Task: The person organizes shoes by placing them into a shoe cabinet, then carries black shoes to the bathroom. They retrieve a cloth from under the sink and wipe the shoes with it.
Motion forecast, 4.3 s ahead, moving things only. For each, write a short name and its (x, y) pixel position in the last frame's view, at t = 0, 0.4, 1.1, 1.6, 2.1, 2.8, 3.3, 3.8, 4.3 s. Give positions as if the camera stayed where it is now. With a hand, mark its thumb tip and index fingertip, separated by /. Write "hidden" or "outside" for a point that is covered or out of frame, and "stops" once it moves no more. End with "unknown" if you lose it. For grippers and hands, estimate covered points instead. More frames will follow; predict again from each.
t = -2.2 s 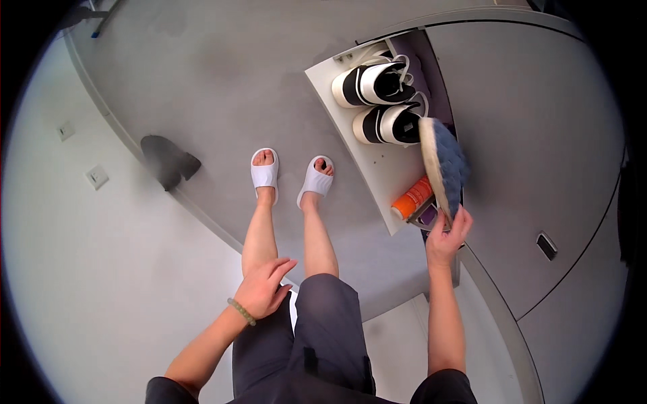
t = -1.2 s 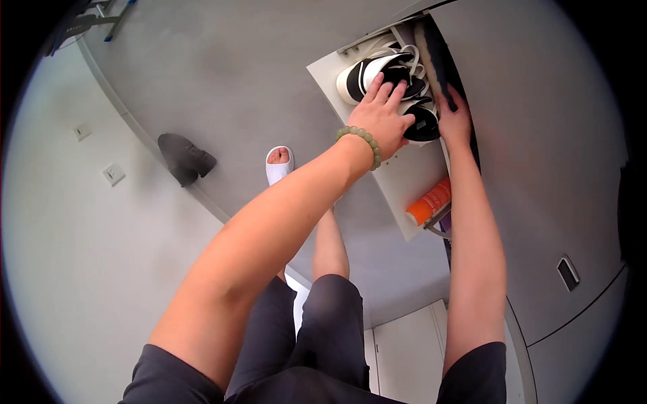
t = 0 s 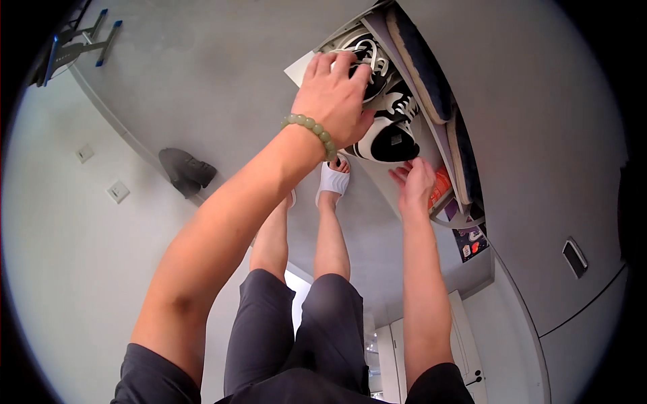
black and white sneaker: (387, 133) (393, 119) (409, 118) (383, 105) (391, 104) (375, 105) stops
black and white sneaker: (366, 67) (354, 69) (354, 69) (367, 41) (371, 56) (342, 61) stops
gray tilt-out shoe cabinet door: (382, 180) (382, 180) (382, 180) (382, 180) (382, 180) (382, 180) (382, 180) (380, 147) (421, 111)
left hand: (368, 106)/(370, 70) (369, 137)/(385, 110) (381, 134)/(411, 109) (386, 62)/(394, 36) (371, 101)/(372, 55) (311, 173)/(315, 150) (275, 223)/(275, 207) (290, 235)/(294, 220) (336, 208)/(336, 194)
right hand: (411, 157)/(410, 155) (421, 124)/(420, 116) (426, 138)/(440, 132) (405, 111)/(413, 108) (415, 99)/(424, 97) (405, 101)/(409, 101) (371, 181)/(364, 182) (400, 176)/(395, 169) (467, 165)/(443, 151)

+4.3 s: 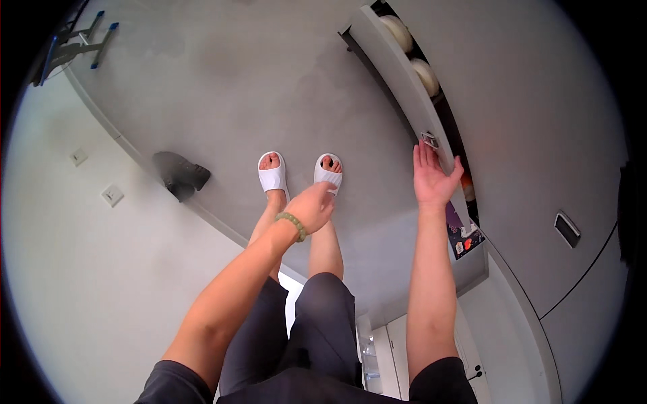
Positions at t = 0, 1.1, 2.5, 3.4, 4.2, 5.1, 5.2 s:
gray tilt-out shoe cabinet door: (412, 106) (434, 101) stops
black leather shoe: (173, 177) (169, 172) (170, 165) hidden outside outside outside
black leather shoe: (195, 174) (195, 174) (193, 149) (338, 359) (462, 402) outside outside
left hand: (332, 203)/(332, 189) (200, 191)/(189, 189) (197, 178)/(193, 178) (258, 403)/(253, 399) outside outside outside
right hand: (459, 156)/(434, 144) (387, 214)/(381, 208) (400, 213)/(396, 214) (256, 365)/(288, 361) outside outside outside

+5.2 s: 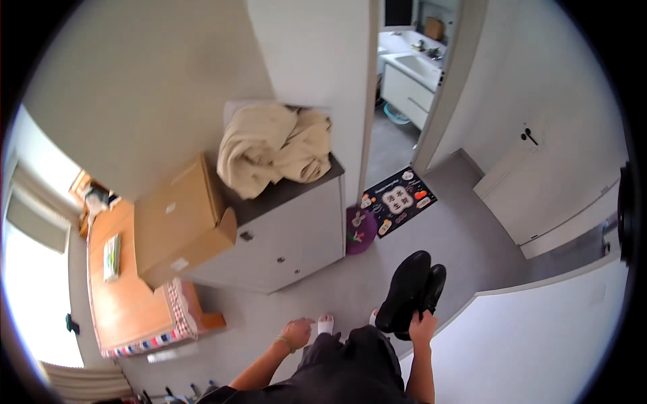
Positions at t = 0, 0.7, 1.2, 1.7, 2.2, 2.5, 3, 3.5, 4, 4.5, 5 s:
black leather shoe: (403, 291) (468, 267) (466, 195) (442, 120) (410, 92) (392, 75) (392, 56) (382, 45) (377, 45) (384, 40) (401, 43)
black leather shoe: (431, 293) (491, 267) (487, 193) (455, 132) (421, 98) (404, 82) (405, 59) (393, 51) (387, 55) stops
left hand: (309, 328)/(314, 322) (335, 309)/(335, 306) (347, 273)/(344, 276) (449, 121)/(450, 114) (431, 99)/(427, 92) (408, 77)/(409, 74) (389, 62)/(391, 60) (388, 53)/(387, 51) (386, 51)/(383, 49) (388, 45)/(386, 43) (398, 46)/(397, 44)
right hand: (416, 311)/(419, 317) (480, 280)/(481, 288) (480, 205)/(483, 213) (453, 140)/(456, 145) (419, 102)/(423, 107) (400, 84)/(405, 90) (397, 62)/(402, 66) (394, 51)/(397, 55) (384, 57)/(385, 59) (400, 56)/(401, 57) (443, 104)/(451, 106)

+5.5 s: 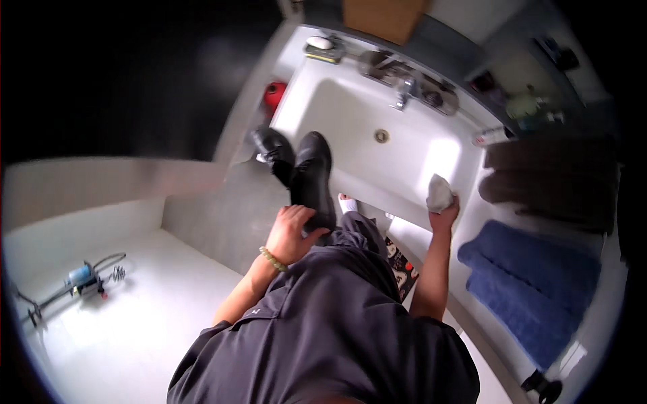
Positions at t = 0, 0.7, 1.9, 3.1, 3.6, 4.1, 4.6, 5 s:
black leather shoe: (312, 180) (259, 233) (243, 254) (231, 245) (233, 243) (228, 240) (228, 243) (231, 233)
small white cloth: (440, 194) (396, 143) (411, 136) (403, 140) (403, 141) (402, 143) (402, 145) (400, 154)
left hand: (325, 231)/(313, 215) (294, 262)/(275, 256) (272, 268)/(254, 266) (267, 253)/(251, 246) (267, 253)/(252, 246) (264, 249)/(248, 245) (264, 251)/(248, 247) (277, 253)/(261, 248)
right hand: (454, 192)/(446, 184) (397, 108)/(400, 124) (408, 114)/(412, 119) (403, 122)/(404, 126) (409, 114)/(406, 127) (409, 132)/(413, 136) (400, 124)/(404, 120) (400, 121)/(398, 132)

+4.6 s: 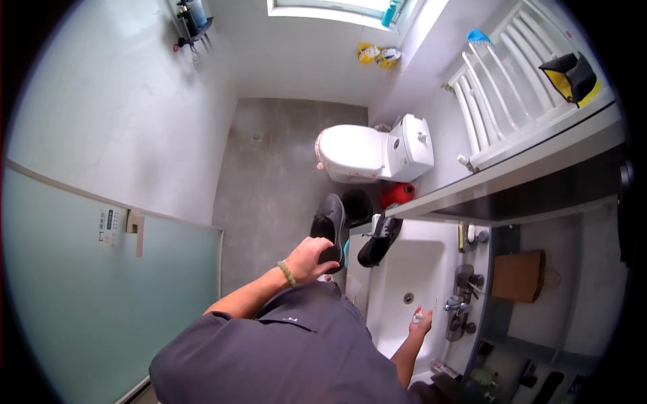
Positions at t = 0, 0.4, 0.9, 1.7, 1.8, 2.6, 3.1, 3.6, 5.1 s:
black leather shoe: (329, 225) (341, 228) (352, 236) (346, 241) (346, 241) (340, 244) (358, 247) (372, 257) (374, 248)
small white cloth: (418, 318) (418, 323) hidden hidden hidden (404, 321) (390, 343) (376, 374) (379, 377)
left hand: (336, 265)/(332, 248) (340, 277)/(339, 262) (342, 287)/(344, 273) (340, 288)/(342, 272) (340, 288)/(341, 273) (335, 286)/(339, 271) (349, 287)/(355, 273) (360, 301)/(369, 287) (313, 300)/(305, 297)
right hand: (429, 309)/(430, 309) (436, 311)/(427, 312) (440, 315)/(426, 324) (430, 318)/(422, 325) (429, 318)/(421, 325) (409, 316)/(410, 313) (390, 343)/(391, 341) (366, 378)/(352, 383) (342, 312)/(352, 308)

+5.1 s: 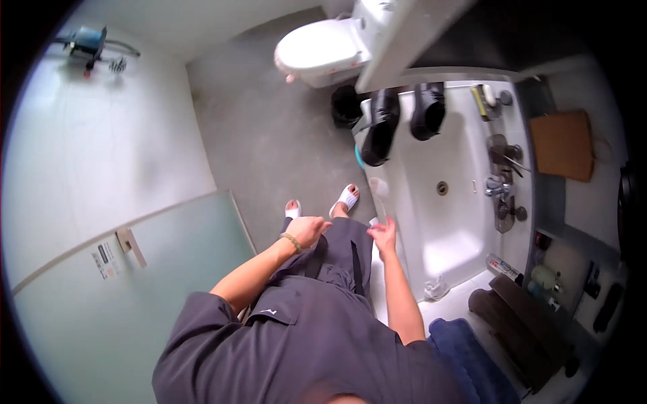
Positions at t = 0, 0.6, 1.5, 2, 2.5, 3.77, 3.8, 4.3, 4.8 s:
white vanity cabinet door: (376, 182) (376, 182) (384, 168) (361, 169) (327, 139) (335, 142) (341, 142) (321, 138) (321, 138)
left hand: (329, 228)/(319, 228) (276, 248)/(280, 241) (367, 204)/(374, 187) (331, 194)/(343, 177) (305, 148)/(310, 139) (306, 150)/(311, 139) (307, 150)/(311, 139) (281, 171)/(272, 162) (329, 229)/(332, 223)
right hand: (370, 227)/(380, 217) (382, 206)/(382, 207) (371, 203)/(382, 205) (320, 215)/(325, 206) (357, 166)/(361, 165) (418, 167)/(428, 163) (423, 166)/(432, 163) (419, 171)/(428, 165) (455, 152)/(464, 151)

